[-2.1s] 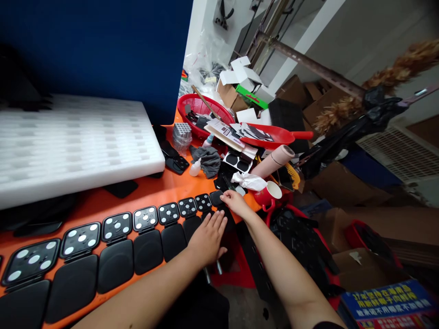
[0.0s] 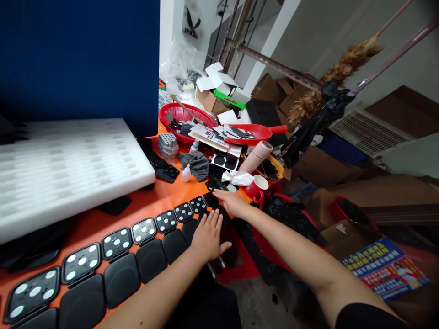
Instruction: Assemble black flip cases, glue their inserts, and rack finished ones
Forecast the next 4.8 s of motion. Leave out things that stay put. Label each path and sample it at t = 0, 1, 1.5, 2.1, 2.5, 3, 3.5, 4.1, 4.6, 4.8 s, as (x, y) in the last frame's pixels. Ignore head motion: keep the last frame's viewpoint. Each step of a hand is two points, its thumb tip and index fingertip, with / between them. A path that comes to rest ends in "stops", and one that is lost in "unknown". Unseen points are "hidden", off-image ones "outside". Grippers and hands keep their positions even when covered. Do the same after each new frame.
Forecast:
right hand: (223, 199)/(212, 193) (213, 196)/(208, 194) (214, 201)/(215, 199) stops

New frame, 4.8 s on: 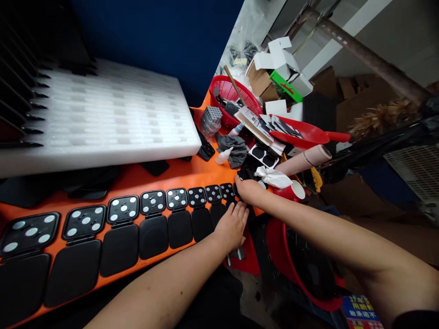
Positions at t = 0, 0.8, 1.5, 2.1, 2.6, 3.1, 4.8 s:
black hinged flip case: (240, 201) (244, 198) (243, 198) (244, 198) (267, 214) (225, 253) (153, 258)
right hand: (241, 192)/(237, 177) (248, 191)/(242, 192) (239, 198)/(246, 197) (242, 198)/(248, 198) (275, 212)/(269, 220) (235, 250)/(222, 251) (257, 188)/(258, 183)

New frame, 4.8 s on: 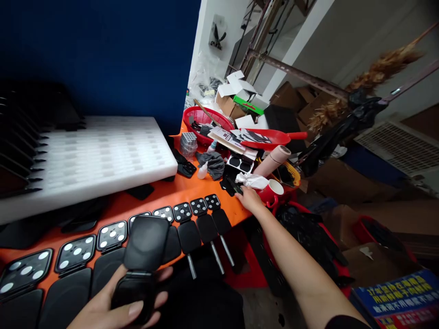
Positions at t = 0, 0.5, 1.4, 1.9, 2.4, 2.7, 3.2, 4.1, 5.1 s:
black hinged flip case: (141, 271) (119, 265) (64, 251) (63, 254) (64, 255) (64, 255) (58, 256) (52, 256) (69, 256)
black and green utility knife: (235, 186) (223, 218) (160, 280) (154, 282) (153, 282) (153, 282) (155, 281) (160, 278) (149, 282)
right hand: (238, 193)/(240, 188) (224, 222)/(218, 218) (167, 297)/(161, 266) (165, 297)/(157, 268) (161, 298)/(155, 269) (161, 299)/(154, 271) (160, 297)/(156, 270) (168, 291)/(163, 266) (155, 299)/(150, 269)

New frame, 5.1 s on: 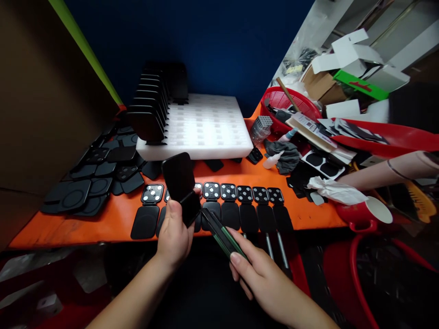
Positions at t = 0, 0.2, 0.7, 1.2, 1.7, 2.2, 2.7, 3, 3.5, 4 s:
black hinged flip case: (185, 193) (183, 192) (183, 192) (186, 194) (189, 196) (189, 196) (196, 199) (202, 201) (200, 206) (200, 206)
black and green utility knife: (224, 238) (227, 238) (230, 238) (245, 235) (247, 227) (247, 225) (232, 218) (235, 216) (240, 219) (240, 221)
left hand: (174, 198)/(193, 190) (167, 191)/(192, 186) (169, 191)/(193, 185) (175, 192)/(197, 187) (177, 194)/(199, 189) (177, 194)/(201, 189) (185, 198)/(211, 193) (209, 209)/(211, 200) (217, 216)/(214, 216) (213, 213)/(214, 214)
right hand: (232, 253)/(224, 228) (235, 251)/(226, 229) (240, 252)/(230, 230) (246, 239)/(236, 234) (236, 237)/(233, 230) (234, 234)/(233, 231) (220, 225)/(217, 222) (218, 226)/(217, 229) (219, 229)/(219, 233) (219, 232)/(219, 235)

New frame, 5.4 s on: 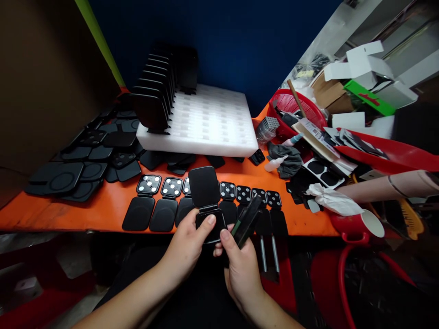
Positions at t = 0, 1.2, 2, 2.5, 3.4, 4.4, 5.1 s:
left hand: (219, 216)/(217, 216) (220, 219)/(217, 216) (210, 214)/(220, 212) (200, 212)/(213, 205) (208, 213)/(213, 206) (216, 211)/(220, 210) (217, 212)/(217, 211)
right hand: (223, 231)/(223, 230) (224, 229)/(225, 228) (226, 224)/(224, 225) (225, 225)/(224, 225) (227, 224)/(225, 225) (222, 228)/(219, 222) (221, 227)/(218, 219)

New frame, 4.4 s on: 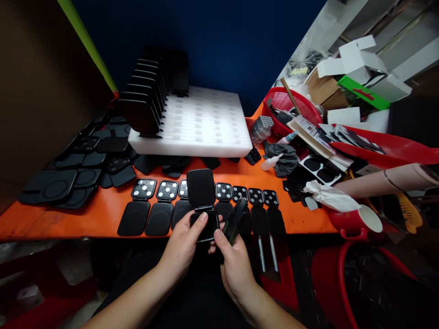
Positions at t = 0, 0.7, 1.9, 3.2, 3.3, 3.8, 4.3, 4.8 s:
left hand: (209, 214)/(214, 212) (211, 215)/(211, 213) (212, 214)/(208, 211) (218, 222)/(211, 213) (219, 224)/(211, 213) (218, 224)/(211, 214) (216, 227)/(212, 213) (213, 217)/(215, 210)

